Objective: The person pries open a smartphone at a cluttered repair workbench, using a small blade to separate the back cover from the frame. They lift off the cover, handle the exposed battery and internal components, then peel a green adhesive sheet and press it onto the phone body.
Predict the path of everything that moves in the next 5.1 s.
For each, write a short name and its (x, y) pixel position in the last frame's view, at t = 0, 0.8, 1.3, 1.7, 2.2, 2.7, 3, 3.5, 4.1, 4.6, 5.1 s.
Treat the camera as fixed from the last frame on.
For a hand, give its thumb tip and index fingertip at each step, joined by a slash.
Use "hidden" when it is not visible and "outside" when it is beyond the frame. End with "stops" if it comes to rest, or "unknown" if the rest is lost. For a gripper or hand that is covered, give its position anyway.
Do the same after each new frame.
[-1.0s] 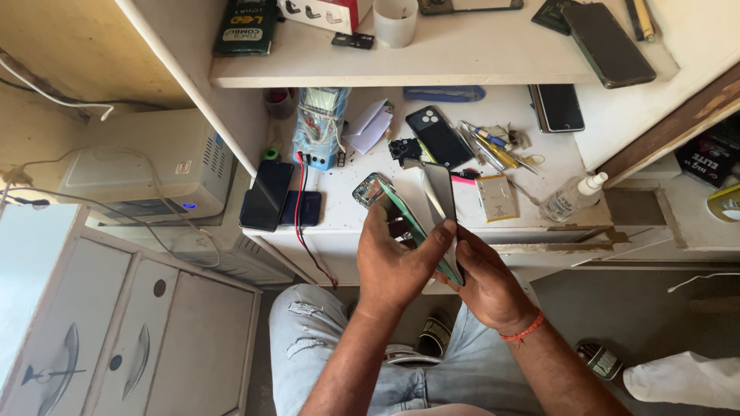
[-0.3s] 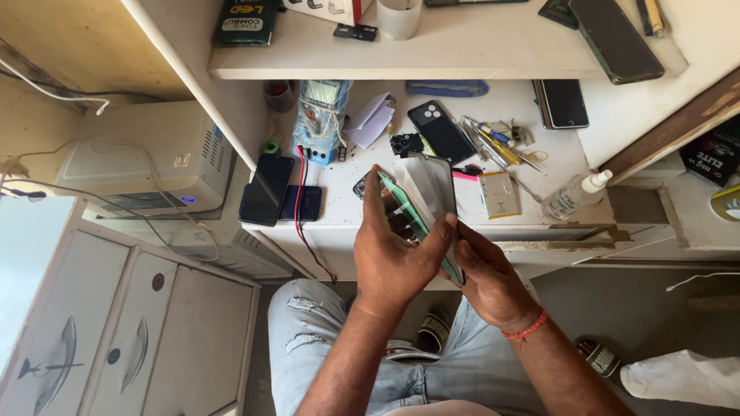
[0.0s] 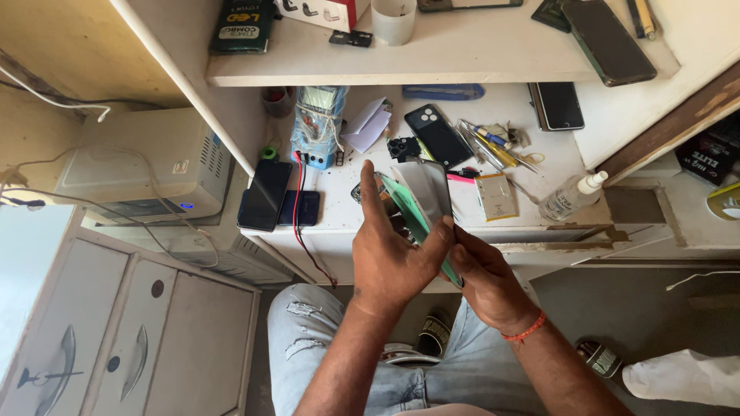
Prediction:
green-backed phone display panel with orange flex cable: (425, 215) (417, 190) (423, 201) (426, 197) (425, 198) (423, 198) (430, 218) (428, 242) (429, 259) (446, 242) (438, 264)
left hand: (445, 222)/(360, 164) (425, 194)/(395, 132) (438, 196)/(403, 153) (443, 192)/(389, 145) (460, 199)/(376, 148) (444, 202)/(382, 159) (409, 195)/(406, 196) (401, 195)/(405, 209) (417, 213)/(416, 215) (420, 253)/(424, 252) (421, 216)/(417, 215)
right hand: (459, 249)/(435, 223) (439, 218)/(423, 194) (449, 222)/(433, 200) (468, 217)/(441, 201) (467, 219)/(436, 208) (458, 228)/(429, 215) (462, 228)/(441, 232) (445, 233)/(445, 250) (451, 212)/(447, 218) (475, 201)/(472, 204) (454, 211)/(450, 216)

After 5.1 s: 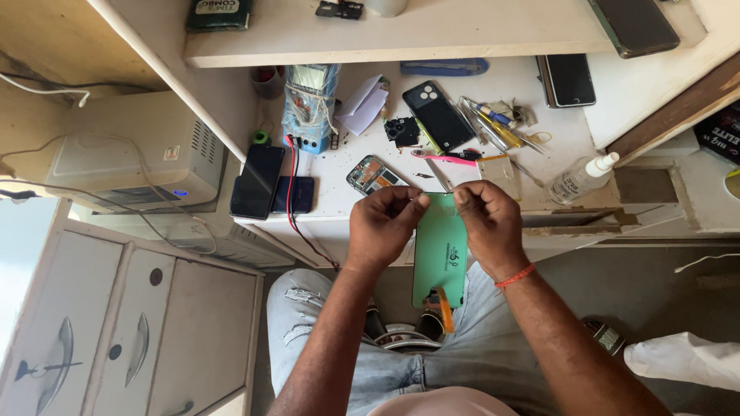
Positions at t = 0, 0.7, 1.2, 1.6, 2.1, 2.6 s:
green-backed phone display panel with orange flex cable: (441, 248) (444, 243) (439, 243) (438, 253) (454, 236) (442, 244)
left hand: (422, 199)/(419, 198) (419, 200)/(419, 205) (409, 204)/(407, 205) (410, 215)/(403, 217) (395, 211)/(406, 223) (427, 212)/(426, 215)
right hand: (458, 193)/(453, 199) (460, 189)/(458, 195) (449, 195)/(450, 196) (445, 208)/(445, 209) (485, 187)/(482, 191) (469, 194)/(465, 198)

